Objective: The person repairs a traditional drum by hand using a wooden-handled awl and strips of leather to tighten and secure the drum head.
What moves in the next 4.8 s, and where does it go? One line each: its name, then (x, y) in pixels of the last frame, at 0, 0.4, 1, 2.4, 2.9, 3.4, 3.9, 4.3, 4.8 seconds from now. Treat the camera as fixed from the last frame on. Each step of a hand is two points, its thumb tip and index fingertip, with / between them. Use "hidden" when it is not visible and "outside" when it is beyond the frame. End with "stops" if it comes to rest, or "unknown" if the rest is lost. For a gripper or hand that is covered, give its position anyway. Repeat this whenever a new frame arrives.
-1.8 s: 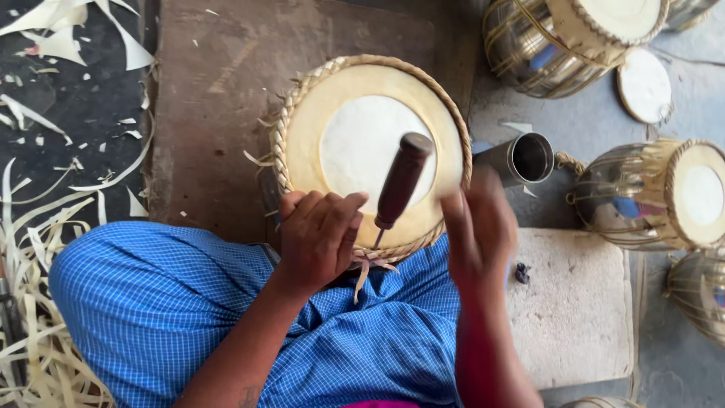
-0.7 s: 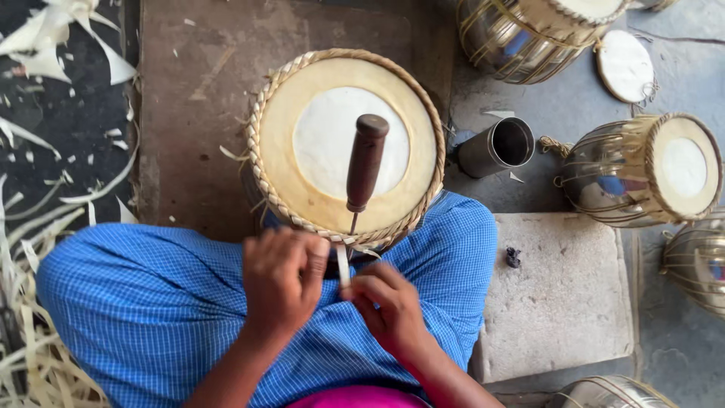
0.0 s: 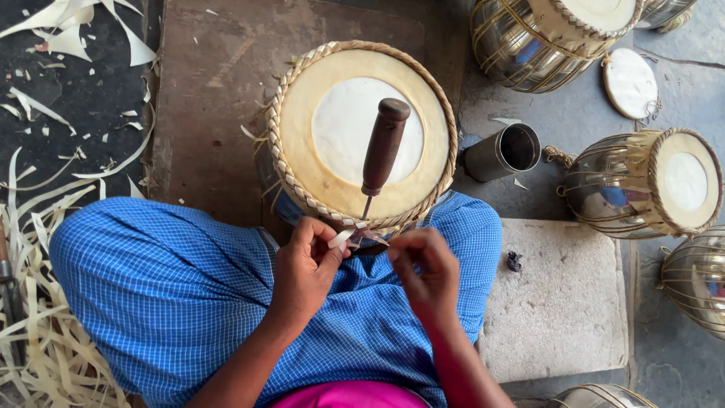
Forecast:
wooden-handled awl: (381, 159) (377, 158) (373, 157) (378, 158) (380, 154) (380, 154) (380, 154) (381, 149) (496, 93)
left hand: (346, 242)/(335, 240) (344, 242)/(332, 239) (352, 245)/(343, 239) (367, 245)/(349, 225) (360, 244)/(349, 226) (359, 246)/(346, 228) (364, 252)/(363, 226) (376, 241)/(378, 218) (373, 236)/(366, 208)
right hand: (391, 250)/(395, 243) (376, 111)/(390, 79) (366, 102)/(368, 90) (379, 105)/(378, 90) (377, 158)/(418, 120) (367, 242)/(369, 235) (377, 240)/(385, 236) (358, 145)/(414, 93) (542, 21)/outside

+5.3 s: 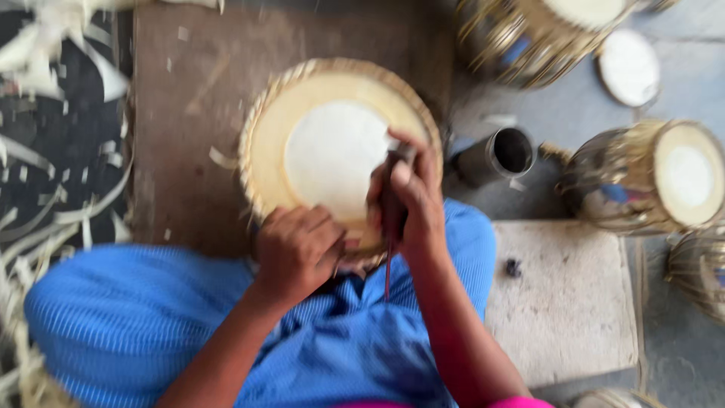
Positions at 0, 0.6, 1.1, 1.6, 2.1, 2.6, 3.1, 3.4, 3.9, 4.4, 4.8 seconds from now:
wooden-handled awl: (393, 218) (527, 152) (576, 210) (432, 181) (410, 206) (342, 183) (361, 183) stops
curved pale leather offcut: (102, 204) (102, 204) (102, 204) (102, 204) (102, 204) (102, 204) (102, 204) (102, 204) (18, 152) hidden hidden
left hand: (352, 239)/(339, 237) (352, 229)/(335, 232) (356, 230)/(341, 229) (357, 232)/(340, 231) (355, 234)/(341, 235) (339, 227)/(327, 239) (196, 219)/(184, 212) (8, 205)/outside outside/(2, 184) outside (13, 266)/(9, 269)
right hand: (404, 170)/(395, 133) (517, 151)/(531, 139) (594, 179)/(598, 167) (466, 162)/(470, 136) (414, 209)/(422, 168) (373, 115)/(380, 167) (463, 124)/(447, 117) (519, 196)/(507, 210) (500, 208)/(501, 207) (358, 297)/(359, 286) (356, 295)/(356, 286)

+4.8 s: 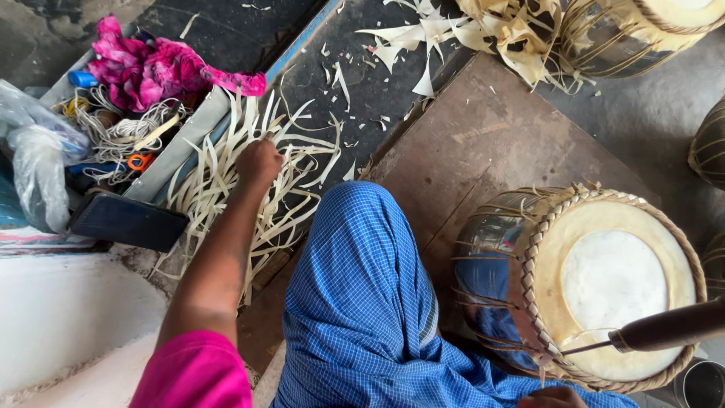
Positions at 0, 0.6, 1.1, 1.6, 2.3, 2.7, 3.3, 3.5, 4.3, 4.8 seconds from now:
long pale leather strip: hidden (266, 152) (395, 105) (623, 384) outside outside outside outside outside outside
left hand: (280, 149)/(277, 149) (279, 114)/(276, 113) (365, 16)/(348, 11) outside outside outside outside outside (503, 363)/(502, 357) (515, 357)/(520, 347)
right hand: (511, 390)/(520, 384) (507, 388)/(516, 382) (523, 381)/(509, 353) outside/(658, 376) outside (685, 375)/(683, 371) outside outside (529, 378)/(542, 375) (553, 362)/(567, 364)

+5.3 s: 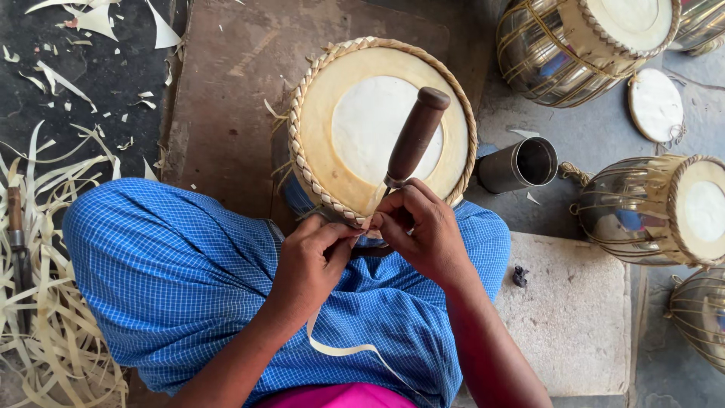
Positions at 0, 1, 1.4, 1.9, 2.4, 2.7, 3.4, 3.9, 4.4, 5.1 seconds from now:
wooden-handled awl: (411, 147) (411, 147) (404, 158) (430, 133) (403, 234) (381, 320) stops
long pale leather strip: (323, 346) (339, 335) (330, 336) (334, 307) (371, 286) (369, 285) (415, 214) (395, 229) (414, 208) (425, 225)
left hand: (354, 238)/(355, 227) (359, 239)/(353, 231) (359, 238)/(348, 233) (361, 240)/(388, 232) (363, 250)/(373, 227) (365, 273)/(356, 258) (355, 259)/(368, 254) (335, 288)/(349, 283) (340, 260)/(346, 263) (352, 236)/(358, 242)
right hand: (382, 223)/(388, 214) outside/(410, 396) (419, 105)/(434, 75) (500, 70)/(471, 54) (357, 365)/(333, 322) (390, 237)/(399, 221) (449, 202)/(429, 192) (383, 231)/(379, 211) (386, 226)/(391, 212) (452, 166)/(434, 178)

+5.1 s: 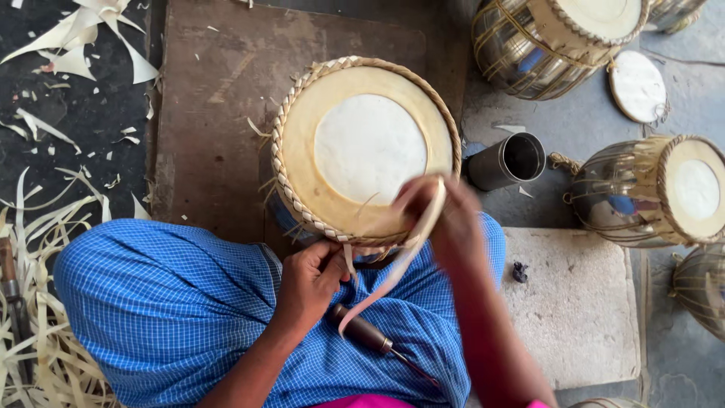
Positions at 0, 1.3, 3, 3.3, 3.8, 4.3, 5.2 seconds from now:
wooden-handled awl: (376, 340) (480, 248) (486, 232) (483, 241) (466, 313) (418, 315) (403, 315)
long pale leather strip: (417, 236) (397, 155) (387, 155) (400, 149) (405, 150) (397, 139) (400, 136)
left hand: (347, 252)/(353, 258) (367, 263)/(373, 237) (383, 245)/(385, 236) (377, 251)/(386, 234) (374, 252)/(383, 236) (378, 242)/(385, 236) (398, 241)/(397, 239)
right hand: (437, 176)/(421, 190) (536, 262)/(524, 217) (552, 253)/(516, 225) (524, 282)/(468, 253) (481, 351)/(456, 303) (429, 346)/(423, 295) (432, 255)/(418, 248)

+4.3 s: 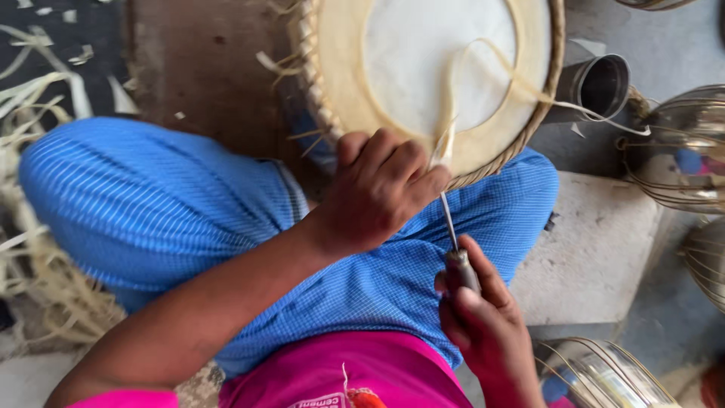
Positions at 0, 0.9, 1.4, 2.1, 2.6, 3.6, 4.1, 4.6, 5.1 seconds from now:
wooden-handled awl: (460, 272) (439, 266) (439, 266) (419, 232) (411, 231) (413, 317) stops
long pale leather strip: (481, 43) (488, 40) (479, 45) (475, 50) (479, 51) (492, 55) (491, 54) (531, 63) (464, 191)
left hand: (423, 181)/(433, 175) (451, 185)/(452, 183) (470, 178)/(459, 168) (437, 163)/(429, 157) (443, 159)/(433, 161) (444, 165)/(431, 156) (454, 169)/(439, 158) (460, 168)/(439, 157) (441, 190)/(430, 177)
right hand: (462, 301)/(460, 244) (479, 200)/(460, 188) (469, 196)/(472, 187) (400, 238)/(408, 210) (391, 230)/(402, 204) (438, 207)/(462, 187) (454, 199)/(468, 201) (496, 184)/(485, 181) (411, 205)/(414, 196)

